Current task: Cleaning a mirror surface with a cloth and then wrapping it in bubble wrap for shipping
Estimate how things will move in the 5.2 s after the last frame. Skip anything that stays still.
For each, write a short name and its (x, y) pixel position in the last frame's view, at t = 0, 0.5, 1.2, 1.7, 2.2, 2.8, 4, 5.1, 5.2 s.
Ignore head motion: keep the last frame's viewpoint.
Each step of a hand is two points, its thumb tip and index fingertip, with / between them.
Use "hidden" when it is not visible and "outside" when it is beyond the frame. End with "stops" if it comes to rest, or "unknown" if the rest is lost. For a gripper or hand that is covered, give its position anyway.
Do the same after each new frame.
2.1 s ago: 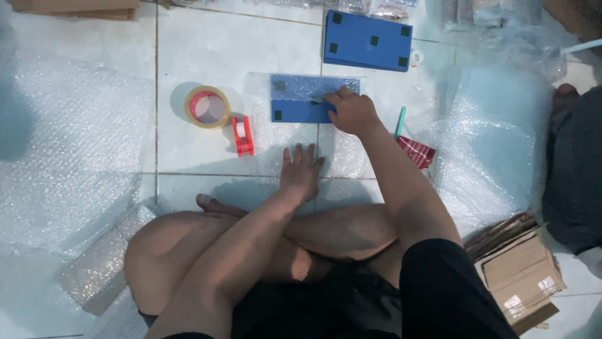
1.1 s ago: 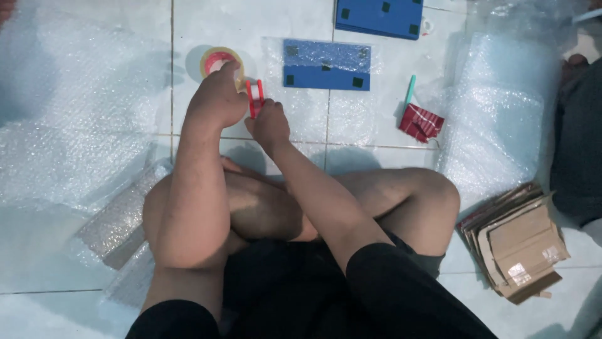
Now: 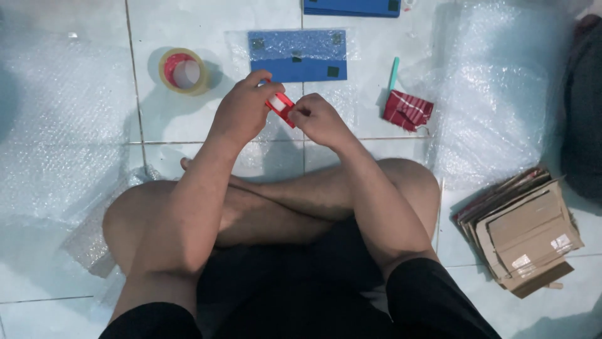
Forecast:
red tape dispenser: (281, 105) (278, 104) (274, 105) (270, 104) (235, 112) (230, 113) stops
left hand: (266, 109)/(281, 90) (265, 106)/(278, 84) (254, 108)/(269, 84) (262, 111)/(266, 87) (226, 104)/(230, 93) (275, 109)/(282, 78) (285, 111)/(295, 91) stops
right hand: (294, 114)/(294, 115) (298, 116)/(299, 125) (298, 121)/(299, 124) (296, 113)/(299, 113) (317, 107)/(319, 106) (323, 69)/(340, 56) (321, 67)/(321, 70) (324, 59)/(342, 64) (324, 60)/(342, 63)

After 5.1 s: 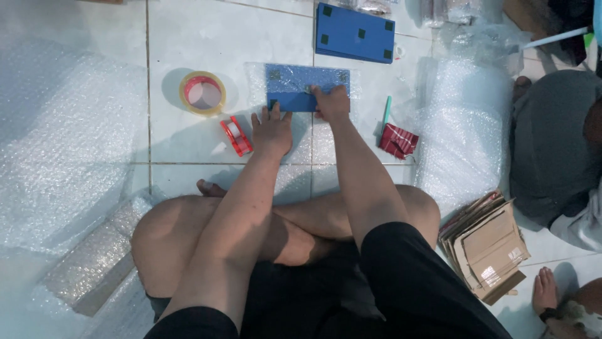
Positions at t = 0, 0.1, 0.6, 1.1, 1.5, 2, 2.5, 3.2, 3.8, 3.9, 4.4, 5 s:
blue-backed rectangular mirror: (309, 89) (309, 89) (309, 89) (309, 89) (309, 89) (309, 89) (309, 83) (312, 98) (303, 121) (304, 119) (309, 119) (308, 126)
clear bubble wrap sheet: (305, 121) (305, 121) (305, 121) (321, 118) (326, 115) (325, 119) (312, 108) (310, 123) (304, 132) (305, 130) (309, 125) (309, 131)
left hand: (279, 133)/(288, 114) (281, 132)/(289, 114) (282, 133)/(287, 113) (278, 156)/(274, 151) (274, 157)/(270, 149) (278, 155)/(277, 138) (294, 164)/(297, 153) (299, 181)/(293, 155) (297, 184)/(295, 165) (297, 184)/(295, 166) (299, 184)/(296, 172) (299, 179)/(294, 176)
right hand: (317, 87)/(331, 93) (316, 88)/(331, 92) (321, 101)/(332, 100) (346, 127)/(352, 122) (339, 135)/(343, 130) (336, 130)/(344, 122) (312, 104)/(304, 57) (315, 102)/(311, 91) (304, 142)/(301, 130) (303, 146)/(300, 128) (312, 143)/(312, 96) (316, 125)/(321, 114)

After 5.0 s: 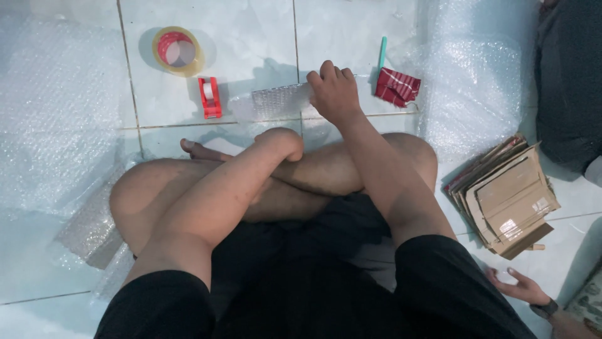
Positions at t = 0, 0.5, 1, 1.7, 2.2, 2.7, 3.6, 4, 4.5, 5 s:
blue-backed rectangular mirror: (301, 98) (307, 124) (304, 142) (304, 143) (311, 137) (317, 79) (300, 96) (298, 99) (304, 104) (303, 99)
clear bubble wrap sheet: (296, 104) (305, 126) (304, 142) (304, 143) (312, 137) (319, 79) (299, 97) (297, 99) (303, 104) (302, 100)
left hand: (299, 156)/(295, 152) (289, 112)/(288, 102) (281, 134)/(280, 126) (285, 136)/(283, 123) (294, 137)/(291, 116) (283, 88)/(289, 85) (275, 123)/(286, 109) (274, 112)/(281, 103) (245, 89)/(240, 82) (218, 80)/(206, 75)
right hand: (315, 95)/(318, 83) (325, 132)/(317, 120) (310, 148)/(310, 113) (306, 140)/(309, 108) (316, 127)/(318, 109) (326, 89)/(329, 81) (316, 122)/(311, 109) (317, 121)/(314, 103) (293, 111)/(293, 100) (219, 122)/(232, 105)

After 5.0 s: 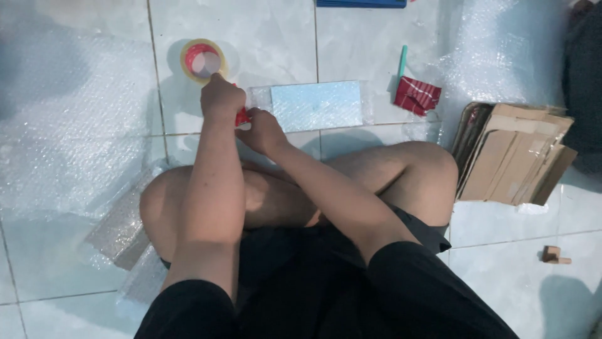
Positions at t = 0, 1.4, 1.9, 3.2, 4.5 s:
red tape dispenser: (240, 113) (323, 83) (319, 79) (312, 73) (309, 74)
left hand: (235, 91)/(224, 85) (315, 120)/(304, 68) (310, 112)/(306, 60) (309, 107)/(295, 47) (317, 96)/(291, 52)
right hand: (237, 132)/(249, 115) (330, 100)/(325, 103) (328, 98)/(321, 102) (322, 104)/(318, 109) (320, 105)/(321, 110)

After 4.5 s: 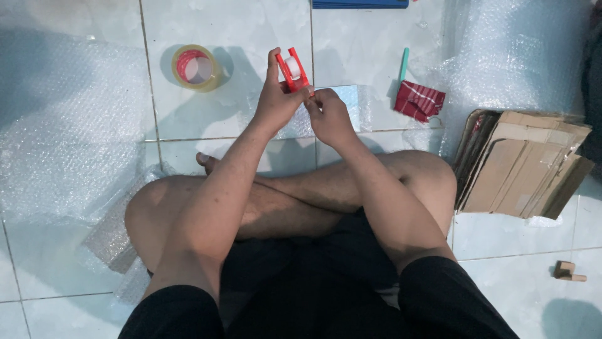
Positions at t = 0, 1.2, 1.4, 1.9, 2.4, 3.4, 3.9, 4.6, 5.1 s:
red tape dispenser: (294, 73) (346, 61) (367, 60) (372, 66) stops
left hand: (306, 94)/(277, 48) (305, 128)/(298, 97) (302, 139)/(296, 108) (287, 121)/(289, 111) (288, 113)/(288, 104) (300, 145)/(315, 117) stops
right hand: (310, 104)/(312, 109) (352, 82)/(381, 63) (367, 79)/(396, 67) (325, 121)/(323, 89) (330, 112)/(331, 88) (329, 108)/(344, 79) (331, 104)/(329, 104) (323, 112)/(333, 102) (325, 110)/(334, 103)

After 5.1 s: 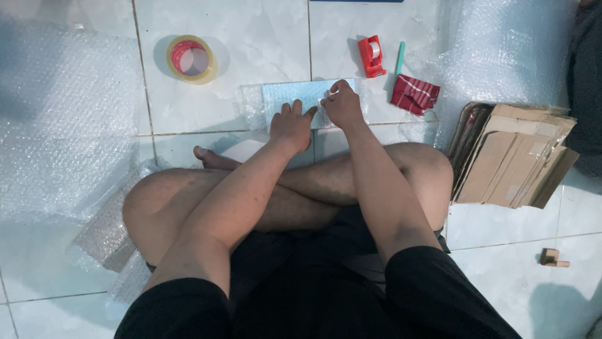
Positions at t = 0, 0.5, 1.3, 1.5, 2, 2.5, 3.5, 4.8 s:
left hand: (301, 132)/(311, 107) (298, 131)/(313, 108) (303, 133)/(312, 107) (299, 109)/(303, 89) (277, 101)/(272, 84) (265, 107)/(272, 100) (262, 102)/(265, 91) (268, 104)/(236, 78)
right hand: (324, 101)/(332, 93) (325, 100)/(332, 94) (321, 92)/(338, 91) (328, 87)/(341, 89) (358, 72)/(361, 71) (375, 65)/(400, 61) (365, 81)/(370, 77) (364, 70)/(384, 62)

